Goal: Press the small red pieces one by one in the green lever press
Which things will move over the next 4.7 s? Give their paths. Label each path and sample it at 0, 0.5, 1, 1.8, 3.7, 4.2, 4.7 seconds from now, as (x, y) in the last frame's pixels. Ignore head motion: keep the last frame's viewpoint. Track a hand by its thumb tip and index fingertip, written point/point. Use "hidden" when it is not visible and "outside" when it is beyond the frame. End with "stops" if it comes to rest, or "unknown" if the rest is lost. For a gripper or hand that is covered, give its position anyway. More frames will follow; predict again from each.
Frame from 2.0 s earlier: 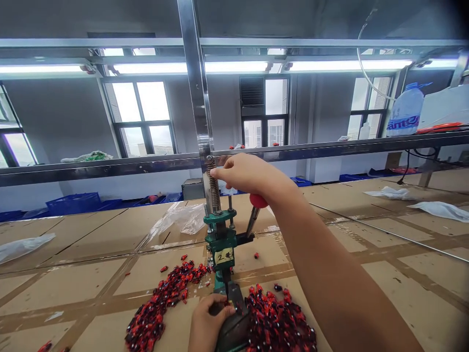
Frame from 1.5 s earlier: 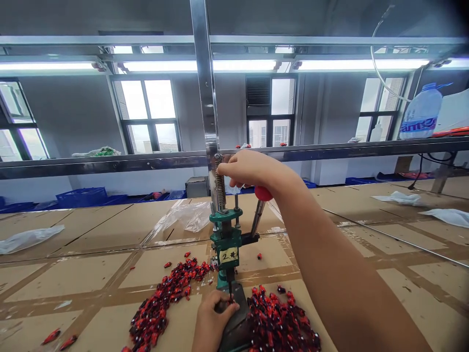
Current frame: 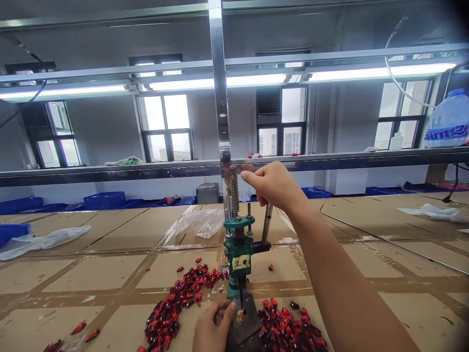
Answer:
metal press lever with red knob: (268, 215) (268, 217) (268, 217) (269, 219) (260, 257) (261, 253) (261, 249)
left hand: (231, 304)/(230, 303) (204, 294)/(196, 299) (203, 291)/(203, 290) (250, 309)/(241, 313) (255, 325)/(253, 324) (191, 305)/(199, 302) (197, 284)/(202, 290)
right hand: (244, 175)/(259, 200) (250, 177)/(260, 198) (253, 177)/(262, 198) (254, 175)/(263, 197) (272, 223)/(283, 267) unknown

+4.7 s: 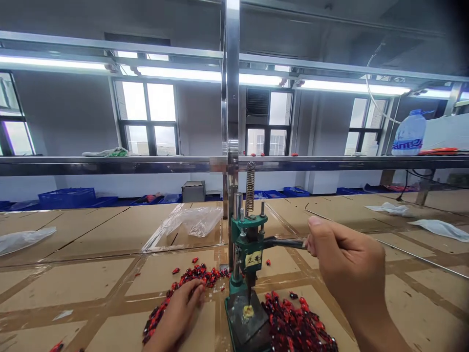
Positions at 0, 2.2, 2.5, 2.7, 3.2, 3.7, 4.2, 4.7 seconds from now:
metal press lever with red knob: (293, 243) hidden (310, 275) (299, 239) (294, 230) (300, 231) (312, 235) (314, 236)
small red piece: (203, 285) hidden (245, 310) hidden hidden hidden hidden hidden
small red piece: hidden hidden hidden hidden hidden hidden (224, 306) (250, 311)
left hand: (202, 286)/(206, 291) (248, 313)/(246, 307) (246, 310)/(247, 308) (258, 324)/(259, 320) (185, 338)/(191, 331) (186, 329)/(183, 330) (231, 307)/(226, 307) (255, 312)/(245, 310)

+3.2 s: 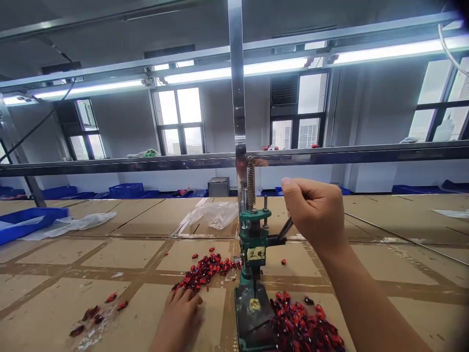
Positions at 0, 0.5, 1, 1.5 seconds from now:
metal press lever with red knob: (287, 227) (292, 229) (302, 234) (303, 235)
small red piece: hidden hidden (231, 293) (257, 304)
left hand: (198, 312)/(203, 308) (199, 305)/(198, 305) (236, 295)/(234, 295) (260, 305)/(253, 301)
right hand: (287, 182)/(304, 211) (293, 189)/(306, 221) (295, 188)/(321, 218) (291, 189)/(319, 220)

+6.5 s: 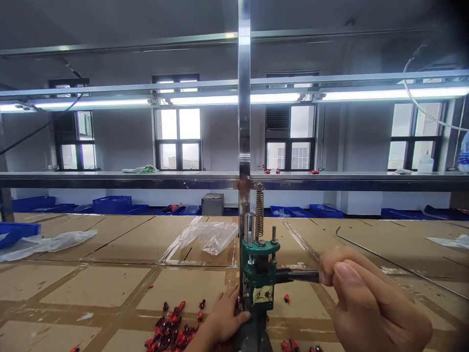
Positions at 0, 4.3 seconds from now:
pile of red and black pieces: (176, 330) (188, 334)
left hand: (247, 315)/(245, 290) (186, 296)/(187, 294)

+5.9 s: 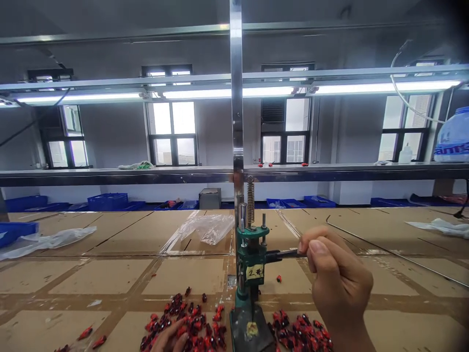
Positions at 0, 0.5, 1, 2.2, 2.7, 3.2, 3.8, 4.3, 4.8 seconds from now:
metal press lever with red knob: (292, 254) (291, 251) (299, 249) (286, 232) (292, 251) (300, 274) (291, 241) (292, 241) (294, 238)
small red piece: hidden hidden hidden hidden hidden hidden hidden (219, 331) (253, 327)
pile of red and black pieces: hidden hidden (191, 318) (187, 331) stops
right hand: (314, 244)/(317, 275) (317, 242)/(321, 276) (316, 241)/(317, 272) (288, 192)/(287, 215) unknown

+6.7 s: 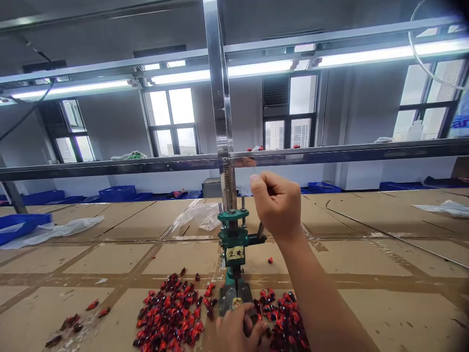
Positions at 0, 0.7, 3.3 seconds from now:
left hand: (255, 322)/(251, 312) (211, 314)/(213, 314) (234, 306)/(236, 302)

